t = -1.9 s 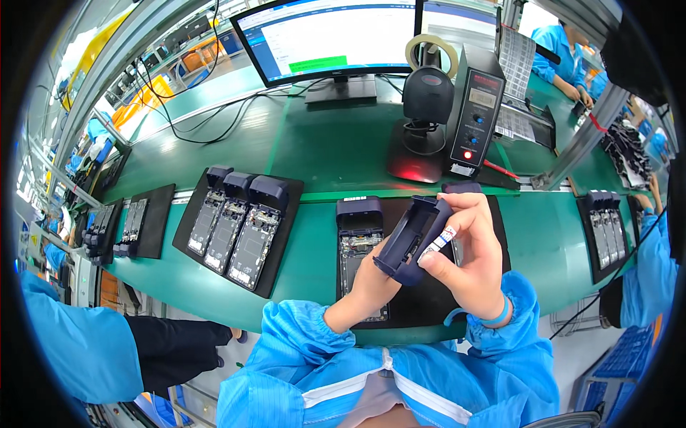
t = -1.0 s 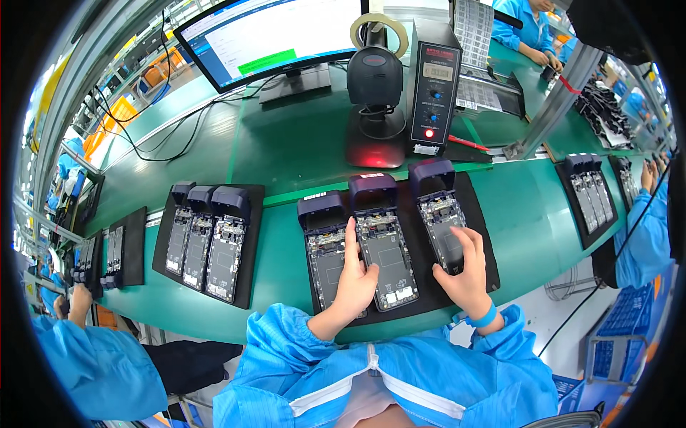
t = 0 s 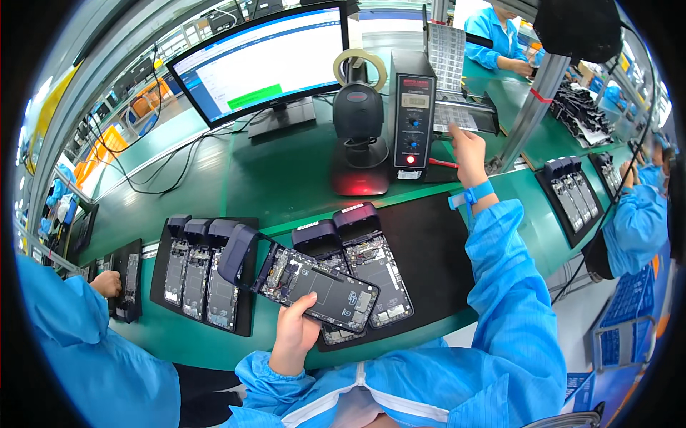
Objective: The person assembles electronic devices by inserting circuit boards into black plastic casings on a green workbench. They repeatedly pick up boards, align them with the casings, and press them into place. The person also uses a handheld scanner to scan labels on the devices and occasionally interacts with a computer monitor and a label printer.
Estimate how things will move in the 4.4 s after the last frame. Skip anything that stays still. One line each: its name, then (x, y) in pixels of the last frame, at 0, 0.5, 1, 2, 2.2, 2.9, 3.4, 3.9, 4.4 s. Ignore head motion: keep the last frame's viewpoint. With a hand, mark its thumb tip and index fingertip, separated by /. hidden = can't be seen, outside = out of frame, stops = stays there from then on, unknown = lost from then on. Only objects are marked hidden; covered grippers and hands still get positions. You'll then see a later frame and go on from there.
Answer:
dark device casing with circuit board: (302, 281) (298, 200) (296, 198) (342, 260) (347, 264) (451, 248) (430, 256) stops
white barcode label: hidden (383, 164) (406, 171) (377, 264) (376, 270) (434, 187) (411, 199) stops
left hand: (312, 296)/(313, 275) (311, 198)/(322, 188) (324, 208)/(320, 192) (351, 273)/(336, 235) (354, 277)/(334, 238) (320, 312)/(298, 289) (340, 315)/(318, 286) stops
right hand: (454, 123)/(447, 132) (392, 149)/(391, 165) (398, 178)/(407, 173) (367, 288)/(377, 253) (364, 298)/(376, 247) (464, 251)/(467, 233) (450, 258)/(455, 227) (448, 238)/(454, 206) (444, 234)/(451, 206)

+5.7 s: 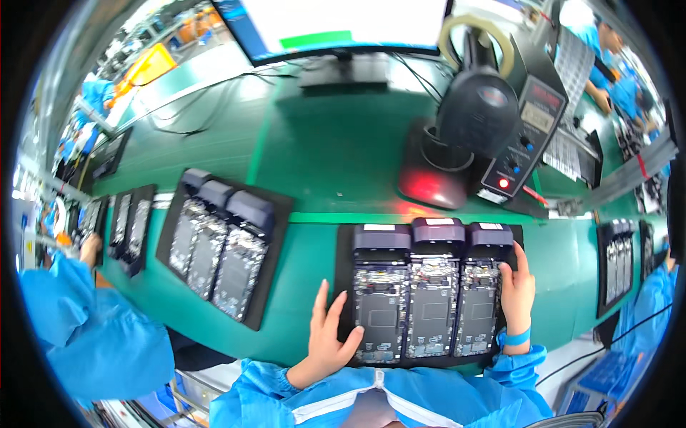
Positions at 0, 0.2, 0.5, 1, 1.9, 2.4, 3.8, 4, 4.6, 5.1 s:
dark device casing with circuit board: (433, 289) (433, 289) (428, 282) (553, 324) hidden hidden hidden hidden hidden hidden
dark device casing with circuit board: (481, 291) (481, 291) (477, 286) (573, 346) hidden hidden hidden hidden hidden hidden
dark device casing with circuit board: (379, 294) (379, 294) (369, 287) (529, 306) hidden hidden hidden hidden hidden hidden
black foam tray: (428, 295) (428, 295) (422, 279) (541, 325) (605, 155) hidden hidden hidden hidden hidden
black foam tray: hidden hidden hidden hidden hidden hidden (256, 245) (248, 248) (389, 306) (449, 308)
dark device casing with circuit board: hidden hidden hidden hidden hidden hidden (199, 222) (194, 227) (334, 294) (420, 321)
dark device casing with circuit board: hidden hidden hidden hidden hidden hidden (225, 244) (219, 248) (416, 319) (474, 313)
dark device casing with circuit board: hidden hidden hidden hidden hidden hidden (261, 265) (255, 269) (486, 334) (518, 302)
black foam tray: (224, 246) (224, 246) (224, 246) (224, 246) (224, 246) (251, 255) (187, 355) stops
dark device casing with circuit board: (188, 225) (188, 225) (188, 225) (188, 225) (197, 229) (203, 232) hidden hidden (196, 258) (196, 258)
dark device casing with circuit board: (210, 241) (210, 241) (210, 241) (210, 241) (225, 243) (235, 245) hidden hidden (231, 262) (231, 262)
dark device casing with circuit board: (242, 256) (242, 256) (242, 256) (242, 256) (263, 255) (276, 254) hidden hidden hidden (292, 249)
left hand: (360, 329)/(345, 295) (345, 346)/(332, 307) (346, 315)/(342, 282) (506, 319)/(510, 285) (542, 291)/(546, 269) (232, 309)/(219, 297) (169, 222)/(169, 224) (162, 226)/(163, 231) (270, 306)/(251, 264) (309, 287)/(305, 266)
right hand: (504, 265)/(517, 241) (504, 266)/(527, 238) (515, 305)/(532, 292) (580, 365)/(587, 349) (604, 162)/(599, 167) (519, 276)/(509, 280) (286, 310)/(292, 294) (281, 307)/(287, 288) (527, 291)/(520, 255) (544, 279)/(545, 260)

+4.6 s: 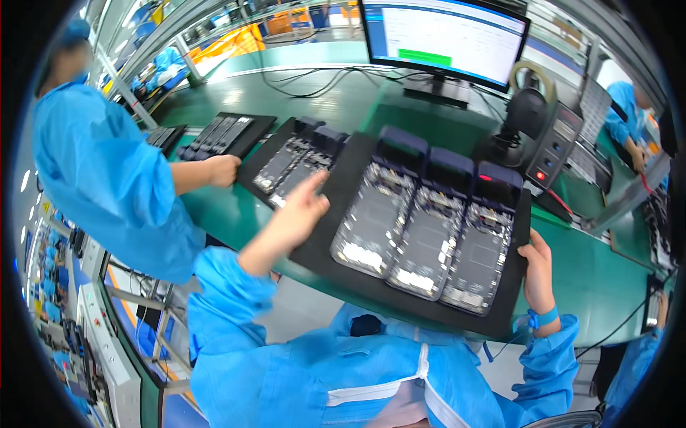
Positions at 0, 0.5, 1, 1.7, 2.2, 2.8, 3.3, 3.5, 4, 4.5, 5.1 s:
black foam tray: (413, 235) (457, 266) stops
dark device casing with circuit board: (378, 203) (435, 246) (433, 247) (438, 238) (444, 240) (444, 240) (419, 159) (420, 132) (431, 176) (434, 196) (431, 236)
dark device casing with circuit board: (433, 225) (477, 260) (480, 260) (478, 254) (478, 261) stops
dark device casing with circuit board: (483, 242) (513, 272) (514, 267) (519, 257) (521, 248) stops
black foam tray: (292, 166) (292, 166) (325, 182) (316, 198) (307, 185) stops
dark device casing with circuit board: (285, 156) (285, 156) (291, 158) (280, 178) (278, 168) stops
dark device casing with circuit board: (308, 171) (308, 171) (314, 177) (306, 194) (304, 180) stops
dark device casing with circuit board: hidden (355, 175) (345, 196) (347, 206) (338, 187) stops
white barcode label: hidden hidden hidden hidden hidden hidden (515, 168) (533, 186) (478, 182) (454, 206) (447, 178)
left hand: (327, 203)/(324, 173) (357, 206)/(359, 193) (265, 150)/(255, 149) (257, 177)/(244, 173) (396, 279)/(404, 238) (423, 236)/(421, 220) (431, 169)/(439, 162) (432, 138)/(436, 133) (428, 213)/(432, 197) (422, 232)/(427, 218) (422, 255)/(421, 217)
right hand: (522, 249)/(518, 222) (543, 278)/(546, 262) (547, 276)/(546, 265) (537, 272)/(540, 264) (562, 250)/(570, 241) (576, 173)/(572, 181) (525, 153)/(519, 167) (546, 158)/(536, 178) (465, 187)/(478, 169) (444, 204)/(459, 199) (548, 179)/(548, 179)

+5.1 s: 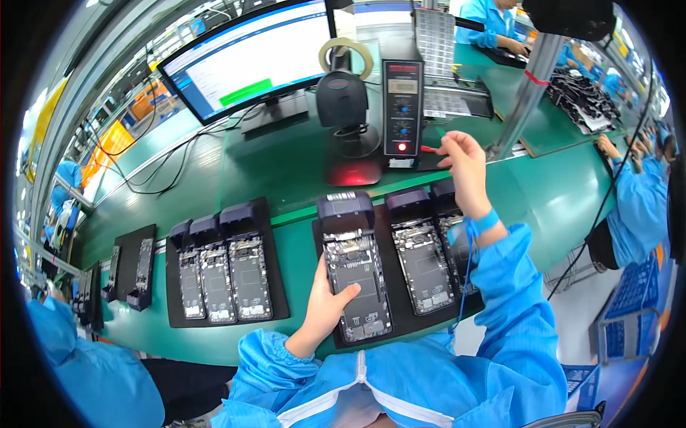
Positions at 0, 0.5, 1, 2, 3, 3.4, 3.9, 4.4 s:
dark device casing with circuit board: (419, 254) (419, 254) (404, 256) (288, 182) (426, 266) (410, 260) (407, 274) (380, 216)
dark device casing with circuit board: (454, 238) (454, 238) (454, 238) (454, 238) (454, 238) (460, 228) (426, 219) (329, 267)
white barcode label: (341, 196) (339, 213) stops
white barcode label: hidden hidden (431, 121) (407, 175) (446, 276) (390, 195) (388, 197) (386, 198)
left hand: (359, 284)/(337, 248) (418, 278)/(384, 233) (416, 276)/(416, 255) (308, 183)/(308, 172) (416, 281)/(414, 251) (416, 276)/(405, 248) (399, 291)/(375, 246) (336, 283)/(341, 260)
right hand: (445, 138)/(444, 136) (444, 114)/(439, 123) (443, 114)/(437, 128) (399, 166)/(404, 171) (447, 269)/(476, 237) (448, 267)/(465, 229) (434, 276)/(445, 225) (467, 113)/(463, 123)

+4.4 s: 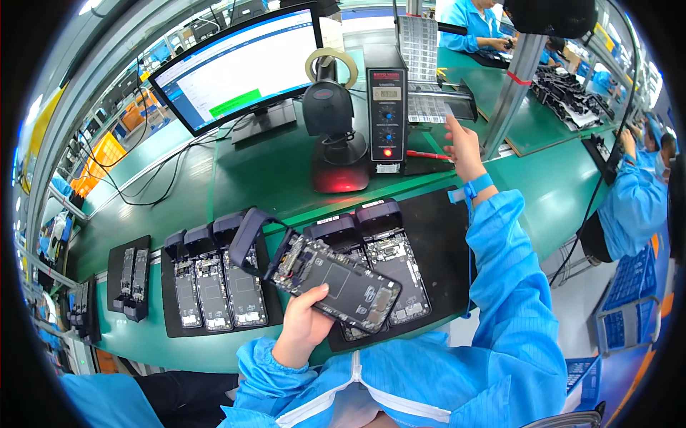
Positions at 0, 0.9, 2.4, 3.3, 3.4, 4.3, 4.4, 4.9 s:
black foam tray: (397, 270) (397, 270) (397, 270) (397, 270) (397, 270) (397, 270) (397, 270) (406, 258)
dark device casing with circuit board: (339, 244) (339, 244) (339, 244) (339, 244) (339, 244) (339, 244) (339, 244) (349, 269)
dark device casing with circuit board: (319, 273) (280, 172) (336, 322) (442, 249) (441, 250) (437, 249) (437, 249) (432, 245)
white barcode label: hidden (406, 158) (349, 362) (433, 201) (432, 203) (423, 202) (423, 202) (412, 199)
left hand: (326, 289)/(330, 266) (290, 170)/(299, 163) (358, 305)/(350, 270) (349, 333)/(334, 305) (349, 335)/(334, 306) (345, 339)/(329, 308) (345, 339)/(329, 309) (331, 326)/(321, 298)
right hand: (448, 116)/(445, 126) (413, 129)/(410, 151) (365, 288)/(346, 239) (458, 254)/(459, 237) (458, 254)/(457, 237) (462, 252)/(467, 228) (460, 253)/(464, 232) (416, 297)/(415, 276)

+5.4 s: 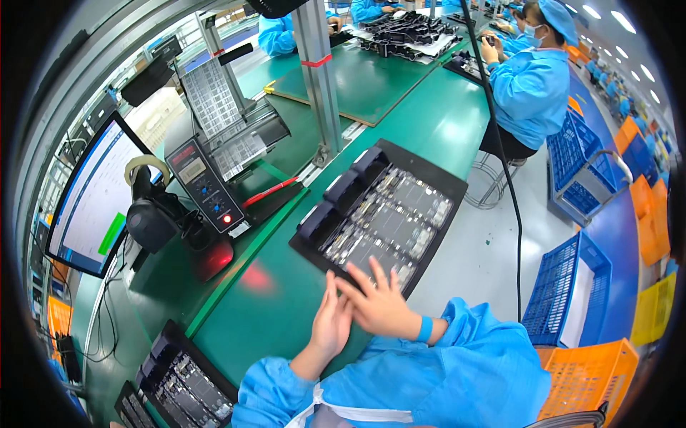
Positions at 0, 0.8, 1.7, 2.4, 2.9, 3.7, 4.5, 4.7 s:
black foam tray: (381, 223) (458, 93) stops
dark device casing with circuit board: (354, 255) hidden (457, 102) stops
dark device casing with circuit board: (381, 219) hidden (463, 90) stops
dark device casing with circuit board: (403, 189) hidden (467, 80) stops
black foam tray: (188, 383) (219, 389) (335, 293) (351, 277) stops
dark device casing with circuit board: (177, 412) (183, 418) (307, 309) (329, 275) (326, 283) (208, 259) (275, 260) (282, 269)
dark device casing with circuit board: (199, 396) (205, 400) (347, 268) (373, 238) stops
dark device casing with circuit board: (224, 364) (230, 361) (378, 229) (390, 182) (348, 154) stops
white barcode label: hidden hidden hidden hidden hidden (265, 163) (304, 221) (307, 240)
left hand: (331, 289)/(335, 272) outside (308, 383)/(277, 378) (327, 322)/(296, 301) (350, 304)/(333, 284) (219, 248)/(220, 234) (303, 294)/(290, 280) (308, 297)/(293, 282)
right hand: (356, 307)/(340, 280) (409, 130)/(402, 123) (397, 213)/(396, 212) (400, 200)/(388, 175) (320, 101)/(321, 112) (266, 149)/(274, 161) (318, 242)/(294, 209) (308, 261)/(298, 229)

